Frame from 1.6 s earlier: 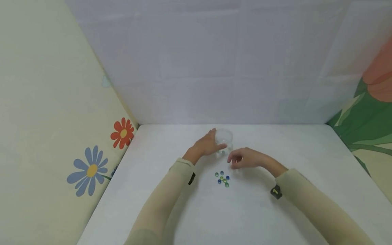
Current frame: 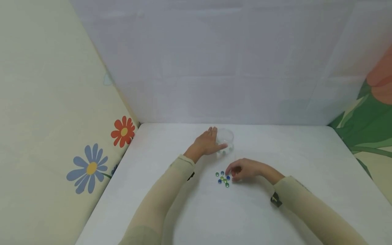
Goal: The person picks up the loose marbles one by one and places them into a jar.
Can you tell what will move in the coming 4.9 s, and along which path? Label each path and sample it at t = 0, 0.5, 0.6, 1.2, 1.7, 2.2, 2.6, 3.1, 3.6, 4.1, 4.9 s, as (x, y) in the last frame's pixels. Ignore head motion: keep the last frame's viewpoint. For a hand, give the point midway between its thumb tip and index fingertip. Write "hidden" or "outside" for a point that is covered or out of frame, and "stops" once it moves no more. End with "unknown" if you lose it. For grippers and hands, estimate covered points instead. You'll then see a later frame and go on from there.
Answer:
dark blue glass marble: (228, 178) (228, 178) (228, 178) (228, 178) (228, 178) (229, 178) (230, 177) (231, 171) (231, 166) (233, 157) (236, 143)
right hand: (223, 178) (223, 178) (223, 178) (222, 179) (222, 179) (222, 179) (224, 178) (225, 173) (225, 168) (226, 159) (229, 145)

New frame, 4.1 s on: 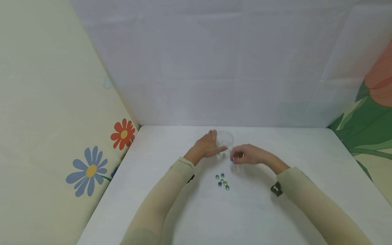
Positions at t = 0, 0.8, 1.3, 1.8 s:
dark blue glass marble: (233, 159) (235, 145) (236, 137) (229, 132)
right hand: (226, 161) (229, 147) (229, 139) (223, 134)

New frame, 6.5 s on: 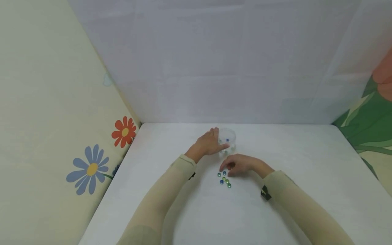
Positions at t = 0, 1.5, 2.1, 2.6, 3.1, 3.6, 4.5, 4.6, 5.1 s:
light blue glass marble: (225, 174) (225, 173) (230, 161) (231, 153) (231, 146) (231, 140) (229, 133) (229, 133) hidden
right hand: (219, 174) (219, 173) (223, 163) (225, 155) (224, 148) (224, 142) (222, 134) stops

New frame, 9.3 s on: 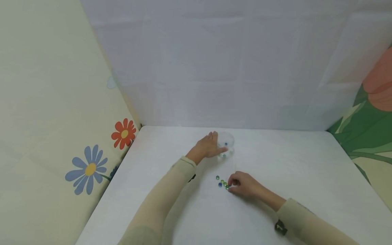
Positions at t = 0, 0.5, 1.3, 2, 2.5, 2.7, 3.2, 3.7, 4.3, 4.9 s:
green glass marble: (227, 188) (228, 186) (231, 182) (232, 174) (231, 167) (232, 164) (231, 155) (229, 146) (226, 139) (226, 135)
right hand: (222, 188) (221, 188) (225, 185) (225, 176) (225, 168) (225, 165) (224, 156) (222, 147) (220, 139) (219, 136)

